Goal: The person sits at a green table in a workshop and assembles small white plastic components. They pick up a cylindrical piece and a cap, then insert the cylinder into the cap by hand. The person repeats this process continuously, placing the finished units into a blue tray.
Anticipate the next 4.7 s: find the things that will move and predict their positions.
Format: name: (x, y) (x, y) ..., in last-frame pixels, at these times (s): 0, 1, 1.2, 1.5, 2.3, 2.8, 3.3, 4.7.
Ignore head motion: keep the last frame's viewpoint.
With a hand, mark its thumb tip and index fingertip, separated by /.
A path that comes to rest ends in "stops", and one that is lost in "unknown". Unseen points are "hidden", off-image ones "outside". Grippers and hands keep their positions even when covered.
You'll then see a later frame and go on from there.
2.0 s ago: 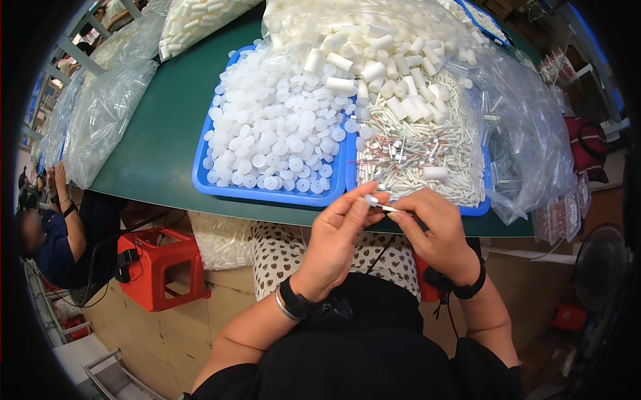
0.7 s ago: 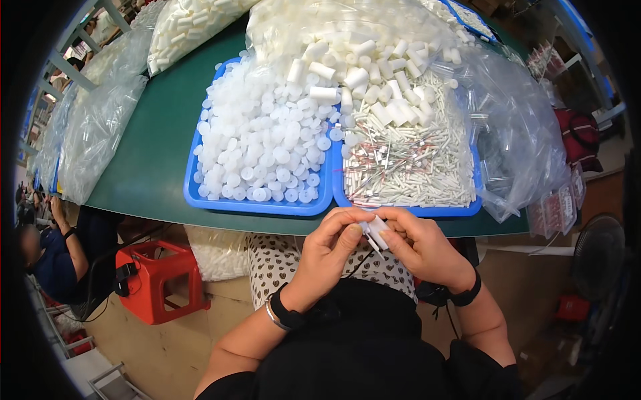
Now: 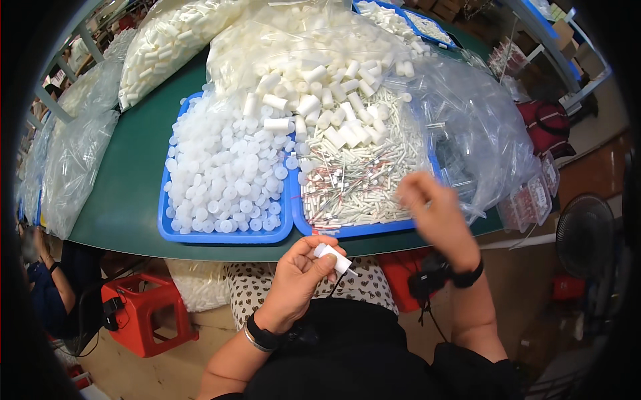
white foam cylinder: (335, 260) (312, 247) (312, 251) (326, 266) (313, 270) (306, 269) (304, 270) hidden
translucent round cap: (320, 250) (298, 248) (301, 255) (318, 267) hidden hidden (300, 261) hidden
wired metal pin with white plug: (352, 272) (335, 244) hidden hidden hidden hidden hidden hidden
clear plastic tube: hidden (344, 245) (339, 247) (342, 265) hidden hidden hidden hidden
left hand: (332, 255)/(334, 242) (314, 241)/(319, 235) (321, 252)/(321, 241) (347, 276)/(347, 240) (299, 250)/(327, 235) (293, 250)/(320, 238) (282, 256)/(316, 240) (288, 215)/(286, 215)
right hand: (406, 191)/(408, 189) (345, 260)/(343, 240) (339, 262)/(338, 243) (336, 271)/(326, 257) (313, 274)/(317, 259) (313, 272)/(313, 255) (304, 274)/(305, 262) (358, 202)/(357, 195)

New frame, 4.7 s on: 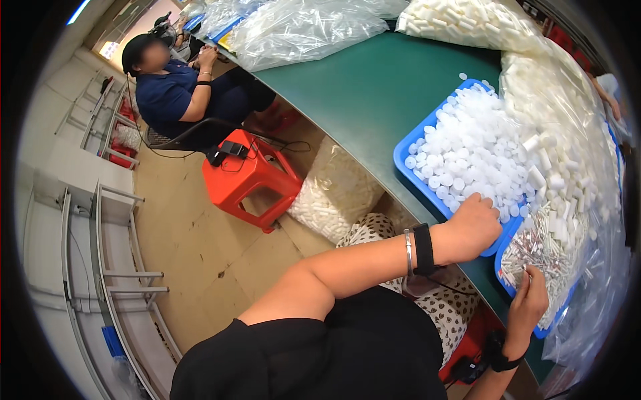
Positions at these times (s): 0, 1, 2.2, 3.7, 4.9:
translucent round cap: hidden (499, 261) (490, 282) (491, 254) (496, 266)
wired metal pin with white plug: (525, 267) (511, 283) (492, 287) (500, 267) (497, 278)
thin white sleeve: hidden hidden hidden (510, 284) (498, 290)
left hand: (483, 238)/(483, 237) (496, 251)/(507, 252) (487, 283)/(496, 282) (491, 250)/(498, 245) (495, 256)/(503, 260)
right hand: (527, 275)/(530, 270) (511, 290)/(516, 288) (491, 293)/(490, 294) (509, 291)/(516, 286) (555, 232)/(557, 233)

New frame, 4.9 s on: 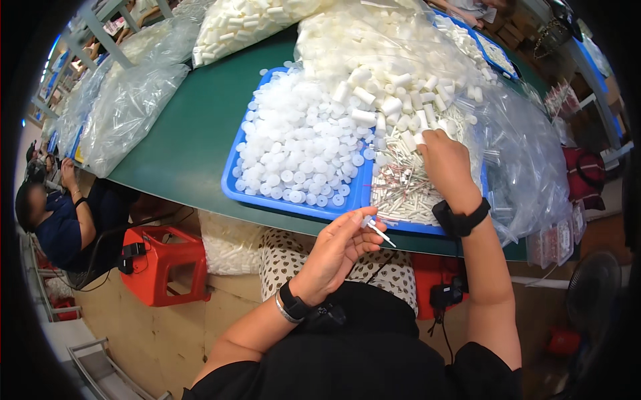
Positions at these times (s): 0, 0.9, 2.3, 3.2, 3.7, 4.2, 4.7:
white foam cylinder: (420, 139) (406, 224) (382, 230) (381, 229) (387, 229) stops
translucent round cap: (367, 220) (399, 213) (369, 220) stops
wired metal pin with white plug: (376, 229) (411, 223) (391, 238) (389, 237) (396, 237) stops
thin white sleeve: (385, 237) (417, 227) hidden hidden hidden hidden hidden
large plastic bag of clear tubes: (523, 160) (523, 160) (531, 150) (511, 159) (528, 140) (513, 157) (512, 155)
left hand: (356, 215)/(373, 209) (392, 211)/(402, 205) (377, 216)/(381, 215) (376, 213)/(380, 215) (383, 213)/(387, 214) stops
right hand: (421, 146)/(425, 145) (404, 231)/(411, 224) (544, 106)/(538, 114) (551, 177)/(552, 185) (576, 104)/(567, 101) (539, 157)/(536, 155) (514, 156)/(514, 150)

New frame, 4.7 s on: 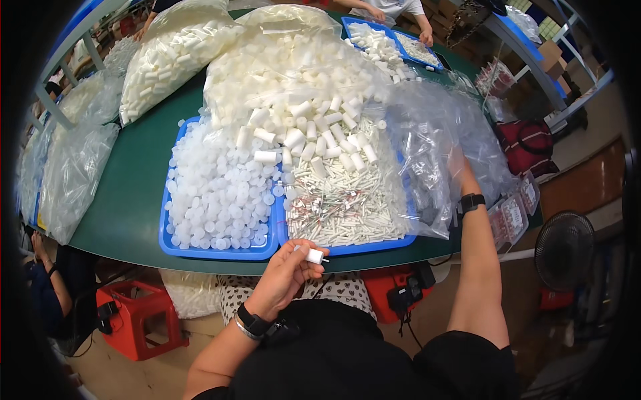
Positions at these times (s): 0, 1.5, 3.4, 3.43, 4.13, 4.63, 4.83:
white foam cylinder: (314, 256) (287, 264) (289, 270) (290, 269) (286, 284) (280, 286) (288, 291)
translucent round cap: (298, 251) (273, 269) hidden hidden (276, 276) (276, 283) (279, 285)
clear plastic tube: hidden (305, 261) hidden hidden (293, 288) (293, 293) (293, 295)
large plastic bag of clear tubes: (446, 150) (438, 162) stops
left hand: (306, 245)/(314, 246) (287, 263)/(289, 256) (269, 256)/(298, 243) (268, 256)/(299, 243) (259, 262)/(293, 254) (266, 272)/(295, 268) (269, 273)/(296, 268)
right hand: (448, 150)/(449, 144) (307, 272)/(304, 254) (286, 273)/(289, 265) (286, 273)/(289, 264) (291, 268)/(281, 290) (284, 283)/(283, 290) (287, 280)/(284, 298)

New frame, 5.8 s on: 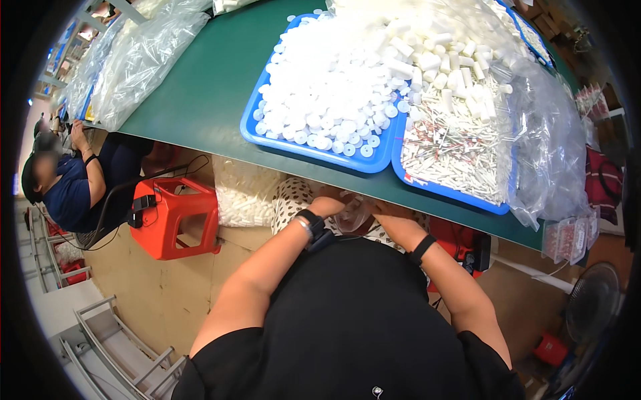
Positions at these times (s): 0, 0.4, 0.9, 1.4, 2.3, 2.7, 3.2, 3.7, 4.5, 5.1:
translucent round cap: hidden hidden hidden hidden hidden (375, 152) (385, 165) (413, 177) (421, 187) (425, 192)
wired metal pin with white plug: hidden hidden hidden hidden (424, 141) (430, 147) (413, 171) (423, 207) (435, 218) (416, 236)
clear plastic bag of assembled units: (353, 213) (330, 205) (341, 214) (344, 211) (330, 199) stops
left hand: (351, 197)/(349, 185) (288, 206)/(293, 205) (294, 217)/(298, 213) (298, 207)/(303, 203) (367, 155)/(365, 149) (372, 145)/(376, 143) (373, 157)/(385, 155) (403, 170)/(413, 170) (414, 177)/(423, 179) (417, 184)/(427, 185)
right hand: (384, 213)/(367, 197) (366, 201)/(362, 190) (386, 244)/(389, 232) (378, 215)/(383, 195) (432, 162)/(429, 159) (430, 156)/(434, 146) (426, 174)/(426, 167) (428, 205)/(428, 197) (437, 225)/(442, 217) (421, 235)/(424, 228)

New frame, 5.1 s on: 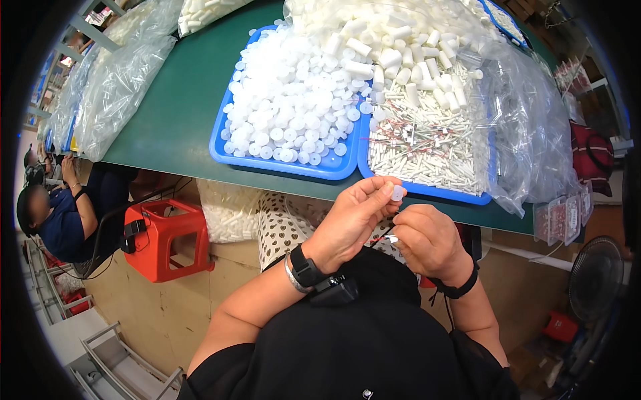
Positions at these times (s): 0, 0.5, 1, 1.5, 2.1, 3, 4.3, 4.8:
translucent round cap: (398, 193) (400, 197) (392, 190) (391, 184) (400, 195) (351, 162) (381, 178) (365, 172)
wired metal pin with white plug: (392, 238) (390, 237) (416, 203) (414, 200) (403, 201) (369, 174) (387, 181) (374, 182)
left hand: (388, 185)/(400, 185) (389, 187)/(402, 188) (382, 181)/(395, 179) (385, 182)/(391, 176) (391, 192)/(400, 186) (339, 157)/(354, 152) (378, 180)/(387, 163) (355, 167)/(372, 161)
right hand: (398, 236)/(398, 230) (398, 231)/(397, 228) (419, 206)/(424, 202) (421, 205)/(424, 197) (412, 206)/(414, 201) (428, 174)/(424, 170) (398, 183)/(391, 191) (412, 94)/(420, 92)

